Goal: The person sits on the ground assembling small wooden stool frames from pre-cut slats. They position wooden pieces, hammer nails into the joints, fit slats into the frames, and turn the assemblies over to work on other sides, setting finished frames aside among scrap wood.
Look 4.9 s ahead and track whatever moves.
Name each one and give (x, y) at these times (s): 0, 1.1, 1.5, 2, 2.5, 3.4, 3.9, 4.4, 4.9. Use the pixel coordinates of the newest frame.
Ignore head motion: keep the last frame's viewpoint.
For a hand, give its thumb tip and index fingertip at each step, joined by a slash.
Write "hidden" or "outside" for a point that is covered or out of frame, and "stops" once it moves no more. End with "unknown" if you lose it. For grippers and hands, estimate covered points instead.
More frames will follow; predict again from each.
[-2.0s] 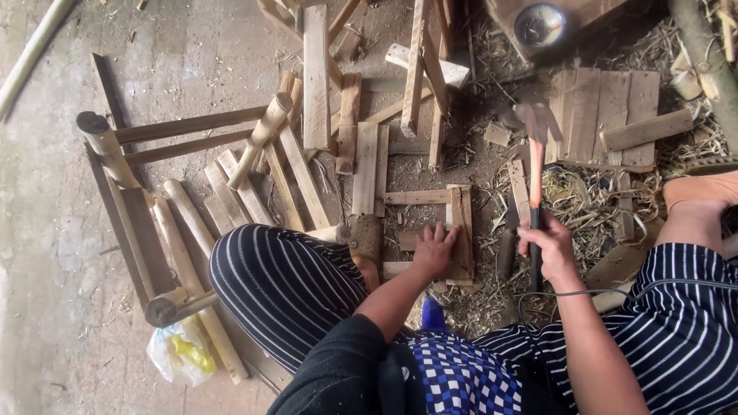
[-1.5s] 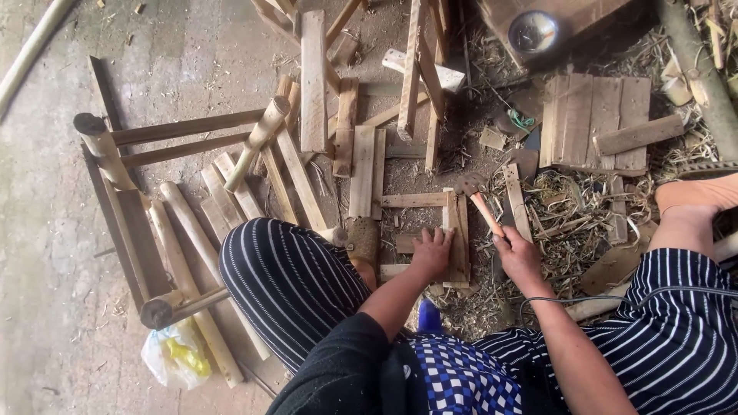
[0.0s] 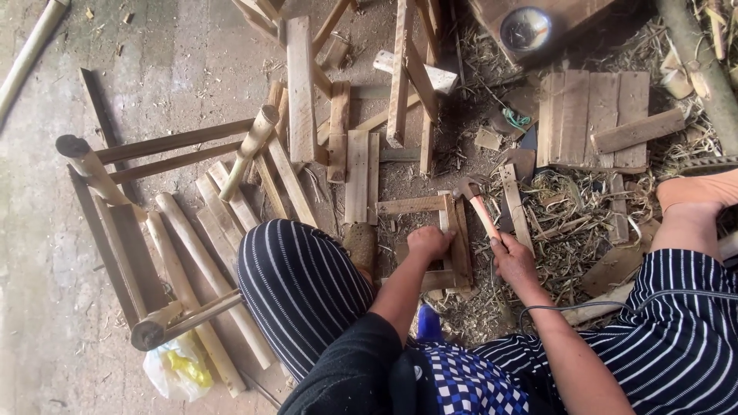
claw hammer with black grip: (485, 219) (484, 219) (538, 205) (552, 208) (535, 212) (528, 233) (530, 235) (524, 235) (543, 220)
small wooden slat frame: (436, 240) (437, 239) (439, 242) (445, 241) (445, 232) (453, 234) stops
left hand: (453, 234)/(438, 242) (453, 234)/(438, 244) (459, 246)/(444, 250) (463, 235)/(450, 245) (462, 223)/(445, 226) (472, 228)/(456, 230) (478, 228)/(460, 232) stops
right hand: (494, 241)/(492, 237) (497, 237)/(490, 246) (538, 218)/(525, 224) (554, 216)/(540, 221) (533, 225)/(527, 241) (528, 242)/(530, 232) (526, 241)/(529, 227) (518, 245)/(522, 228) (542, 232)/(542, 221)

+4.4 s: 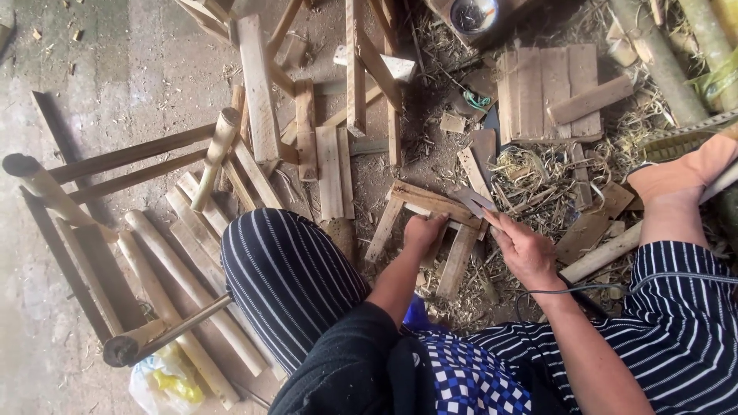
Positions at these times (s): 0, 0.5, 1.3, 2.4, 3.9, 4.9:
claw hammer with black grip: (496, 221) (514, 205) (524, 254) (524, 254) (516, 224) (528, 220)
small wooden slat frame: (430, 228) (435, 228) (449, 207) (451, 197) (424, 229) (427, 231)
left hand: (454, 220)/(438, 225) (452, 220)/(440, 229) (467, 198)/(456, 218) (472, 197)/(451, 213) (441, 228)/(424, 234) (449, 225)/(430, 231)
right hand: (490, 232)/(493, 215) (514, 216)/(513, 205) (514, 206)/(514, 200) (508, 215)/(512, 204) (512, 234)/(525, 228) (519, 226)/(519, 224)

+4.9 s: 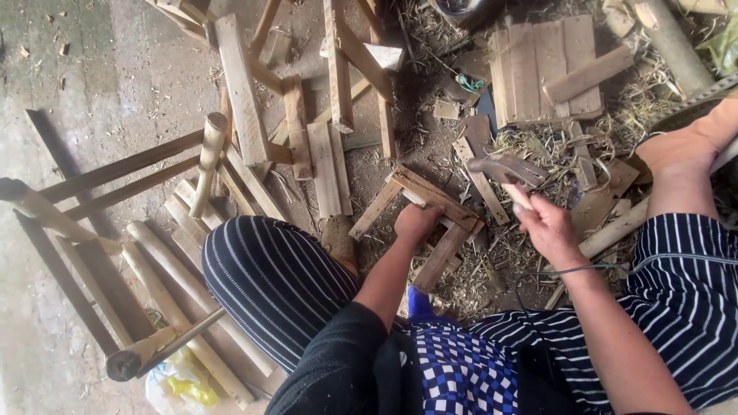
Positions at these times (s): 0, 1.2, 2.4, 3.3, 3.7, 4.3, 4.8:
claw hammer with black grip: (525, 204) (521, 211) (520, 217) (516, 217) (551, 195) (510, 212) (517, 204)
small wooden slat frame: (423, 222) (425, 220) (427, 223) (429, 221) (439, 228) (431, 224) (430, 223)
left hand: (445, 215)/(427, 223) (446, 209)/(431, 222) (450, 208)/(434, 223) (449, 209)/(434, 223) (458, 238)/(436, 240) (446, 227)/(434, 230) (448, 222)/(433, 228)
right hand: (516, 211)/(516, 209) (512, 216)/(524, 229) (515, 223)/(526, 233) (510, 223)/(516, 230) (543, 194)/(540, 214) (504, 219)/(515, 225) (510, 208)/(519, 220)

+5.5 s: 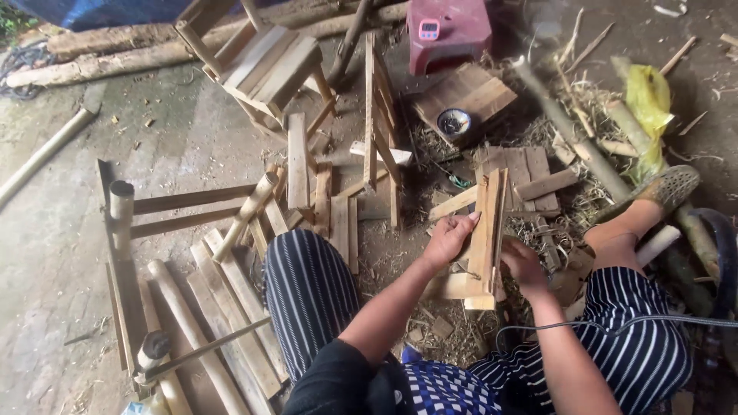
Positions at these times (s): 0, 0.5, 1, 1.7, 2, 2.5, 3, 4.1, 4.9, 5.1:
small wooden slat frame: (476, 240) (393, 206) (353, 194) (373, 201) (376, 193) (439, 199) (462, 216) (466, 225) (456, 238) (454, 238)
left hand: (476, 219)/(475, 240) (384, 181)/(409, 193) (305, 162)/(367, 168) (330, 160)/(390, 168) (337, 171)/(396, 161) (421, 157)/(452, 166) (468, 213)/(469, 198) (485, 207)/(477, 208) (462, 180)/(475, 206) (458, 178)/(473, 206)
right hand: (497, 248)/(499, 237) (655, 305)/(654, 293) (702, 336)/(706, 317) outside (709, 335)/(716, 318) (589, 193)/(591, 170) (494, 144)/(493, 137) (491, 181)/(495, 157) (490, 175)/(495, 170) (484, 187)/(492, 167)

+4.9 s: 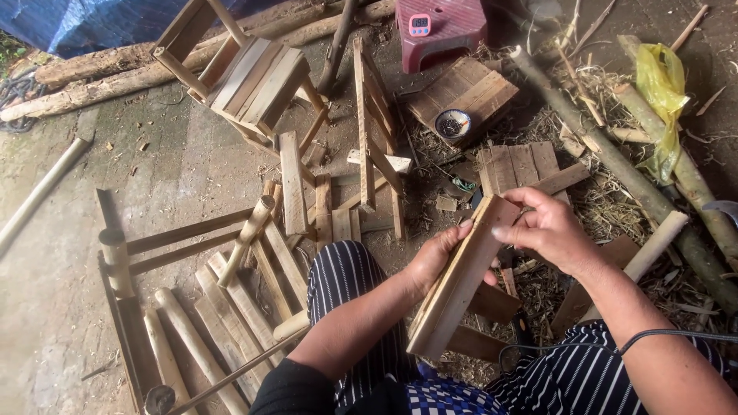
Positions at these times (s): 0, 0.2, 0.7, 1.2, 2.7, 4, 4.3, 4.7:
small wooden slat frame: (467, 282) (465, 282) (466, 247) (449, 217) (450, 212) (484, 203) (466, 206) (507, 217)
left hand: (471, 225)/(486, 250) (466, 223)/(483, 249) (433, 184)/(457, 205) (414, 169)/(429, 183) (449, 227)/(440, 187) (437, 248)/(452, 198) (446, 227)/(456, 188) (459, 198)/(452, 186)
right hand: (499, 215)/(504, 209) (494, 227)/(501, 206) (478, 224)/(493, 181) (462, 269)/(457, 219) (494, 253)/(468, 219) (479, 280)/(468, 263) (487, 264)/(483, 239) (561, 196)/(550, 211)

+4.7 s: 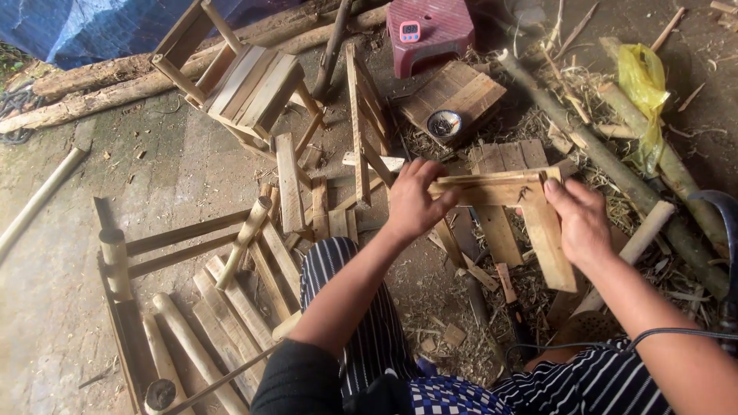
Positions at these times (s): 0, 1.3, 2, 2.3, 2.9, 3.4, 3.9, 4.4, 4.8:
claw hammer with black grip: (510, 294) (515, 280) (514, 257) (486, 235) (463, 241) (474, 217) (471, 232) (469, 237) (490, 252)
small wooden slat frame: (502, 207) (427, 278) (431, 284) (434, 285) (434, 284) (437, 283) (436, 282) (436, 285) (444, 289)
left hand: (454, 191)/(447, 179) (421, 267)/(406, 262) (428, 275)/(411, 270) (430, 275)/(410, 271) (434, 277)/(408, 274) (434, 277)/(409, 276) (434, 277)/(409, 277) (436, 277)/(410, 278) (448, 290)/(429, 283)
right hand: (553, 185)/(543, 199) (521, 318)/(530, 318) (508, 292)/(518, 291) (487, 274)/(490, 278) (471, 279)/(473, 290) (484, 256)/(477, 266) (484, 269)/(478, 280) (483, 271)/(480, 280) (502, 286)/(510, 278)

